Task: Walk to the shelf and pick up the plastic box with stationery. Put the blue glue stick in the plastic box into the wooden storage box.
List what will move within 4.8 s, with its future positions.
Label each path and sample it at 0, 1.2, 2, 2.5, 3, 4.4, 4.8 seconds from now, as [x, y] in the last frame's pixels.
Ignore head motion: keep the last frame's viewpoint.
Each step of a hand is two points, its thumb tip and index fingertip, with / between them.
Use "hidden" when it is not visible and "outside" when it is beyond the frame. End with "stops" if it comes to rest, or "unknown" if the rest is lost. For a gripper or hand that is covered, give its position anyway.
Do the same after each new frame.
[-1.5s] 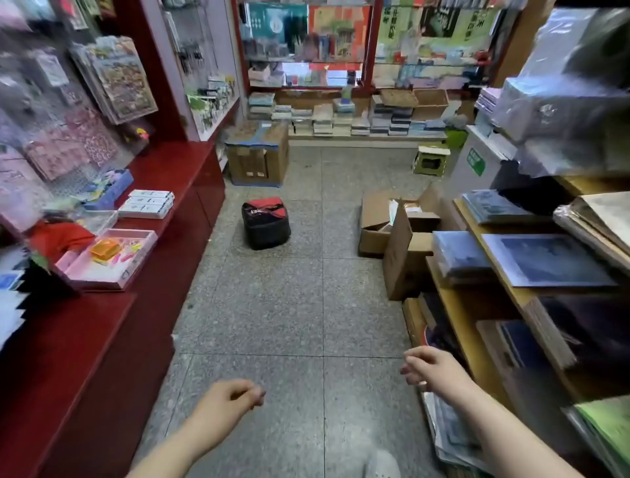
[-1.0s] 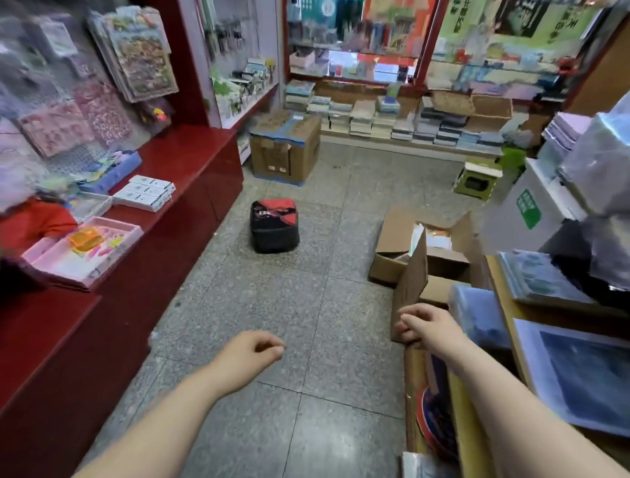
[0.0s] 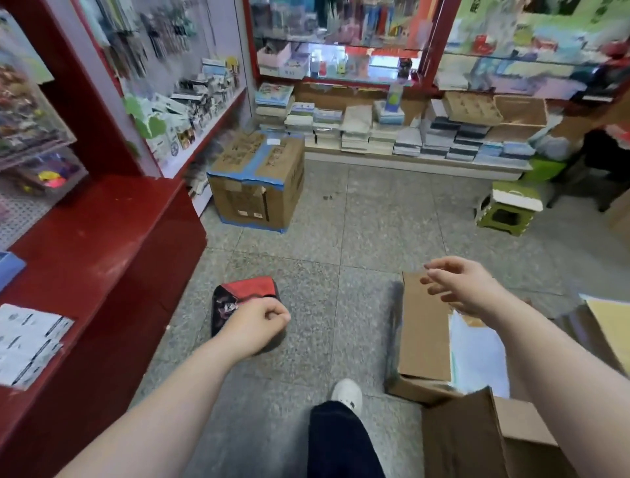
left hand: [288, 316]/[289, 326] [395, 87]/[394, 91] [471, 60]/[471, 59] [496, 54]/[497, 56] [513, 53]/[514, 54] [511, 124]/[508, 125] [511, 126]/[507, 128]
right hand: [429, 270]/[421, 268] [456, 80]/[453, 81] [518, 57]/[517, 58] [536, 52]/[534, 52] [541, 58]/[538, 60] [513, 113]/[511, 113] [517, 116]/[516, 115]

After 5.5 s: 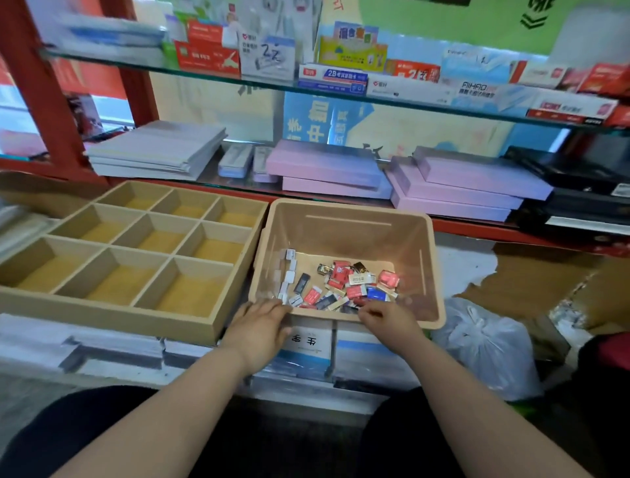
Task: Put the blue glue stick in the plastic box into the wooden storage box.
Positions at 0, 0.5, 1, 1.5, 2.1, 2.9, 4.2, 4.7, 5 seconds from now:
pink glue stick: [389, 280] [389, 280] [389, 280] [389, 280] [389, 280] [389, 280] [390, 279] [364, 270] [303, 275]
left hand: [294, 317]/[296, 292] [327, 288]/[326, 296] [340, 298]/[330, 301] [338, 294]/[330, 301] [337, 293]/[330, 301] [335, 290]/[339, 264] [393, 277]/[395, 267] [367, 281]/[370, 264] [307, 283]/[309, 268]
right hand: [359, 310]/[355, 315] [352, 299]/[348, 292] [351, 288]/[351, 265] [350, 275]/[349, 260] [405, 252]/[406, 238] [420, 261]/[430, 252] stops

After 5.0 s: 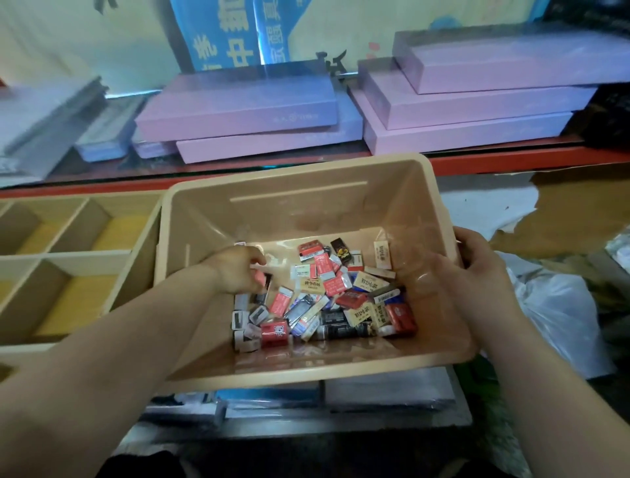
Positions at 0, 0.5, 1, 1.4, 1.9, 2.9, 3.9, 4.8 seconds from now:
tan plastic box: [310, 274] [297, 279] [288, 281] [289, 279] [320, 273] [308, 277] [302, 278] [302, 277]
blue glue stick: hidden [365, 283] [365, 283] [360, 281] [267, 280] [248, 286] stops
pink glue stick: [259, 279] hidden hidden hidden [253, 313] hidden hidden hidden
beige eraser: [312, 286] [312, 286] [312, 286] [312, 286] [312, 286] [312, 286] [312, 286] [325, 261]
left hand: [265, 291]/[267, 265] [355, 282]/[363, 265] [371, 284]/[378, 252] [359, 280]/[370, 257] [250, 284]/[265, 270] [297, 302]/[295, 287] [313, 331]/[311, 275] [314, 322]/[322, 285]

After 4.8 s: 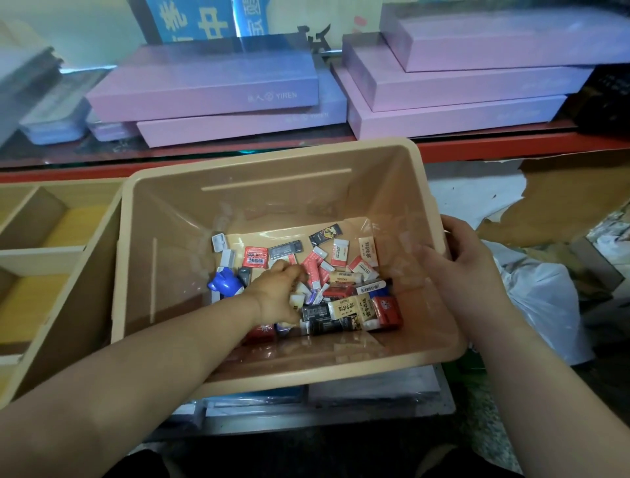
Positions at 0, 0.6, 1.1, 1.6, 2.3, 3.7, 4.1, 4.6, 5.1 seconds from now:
blue glue stick: hidden [379, 291] [379, 291] [379, 291] [379, 291] [258, 295] [253, 309] [247, 329] [247, 329]
beige eraser: [307, 256] [317, 234] [348, 236] stops
left hand: [297, 317]/[306, 278] [334, 244]/[323, 227] [370, 288]/[371, 282] [364, 292]/[379, 284] [374, 296]/[387, 277] [275, 307]/[277, 273] [289, 313]/[290, 285] [276, 309]/[269, 282] [271, 318]/[278, 290]

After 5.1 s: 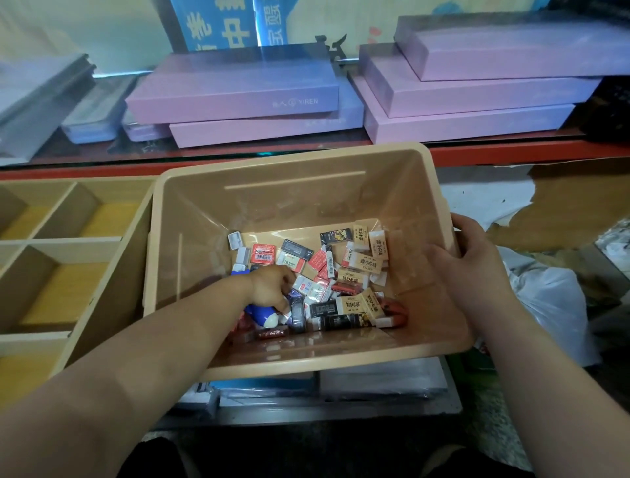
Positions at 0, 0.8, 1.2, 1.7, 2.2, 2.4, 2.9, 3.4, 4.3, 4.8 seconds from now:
red eraser with barcode: [263, 254] [263, 254] [263, 254] [263, 254] [263, 254] [263, 254] [263, 254] [263, 254] [268, 255] [297, 247]
red and white eraser: hidden hidden hidden hidden [350, 258] [386, 292] stops
dark gray eraser: hidden hidden hidden hidden hidden hidden hidden [293, 285] [354, 269] [354, 269]
left hand: [284, 313]/[291, 286] [305, 309]/[295, 287] [301, 314]/[290, 294] [297, 291]/[288, 288] [368, 233]/[371, 235] [353, 243]/[354, 234] [302, 317]/[289, 291] [297, 306]/[287, 301] [269, 261]/[277, 242] [307, 258]/[301, 237]

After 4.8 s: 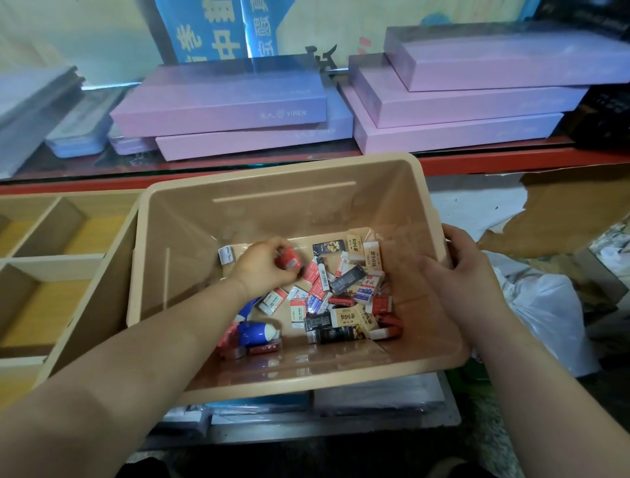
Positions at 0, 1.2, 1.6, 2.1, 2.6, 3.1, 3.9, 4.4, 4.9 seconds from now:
red eraser with barcode: [288, 259] [361, 261] stops
pink and white eraser: [273, 301] [273, 301] [284, 280] [323, 273] [323, 273] [323, 273] [323, 273] [323, 273] hidden
black eraser: hidden hidden hidden hidden [282, 285] [343, 246] [362, 251] stops
left hand: [299, 270]/[293, 248] [283, 318]/[279, 296] [287, 273]/[280, 267] [280, 292]/[277, 286] [284, 290]/[279, 284] [297, 253]/[298, 243] [343, 246]/[332, 232] [287, 305]/[282, 305] [307, 294]/[319, 274]

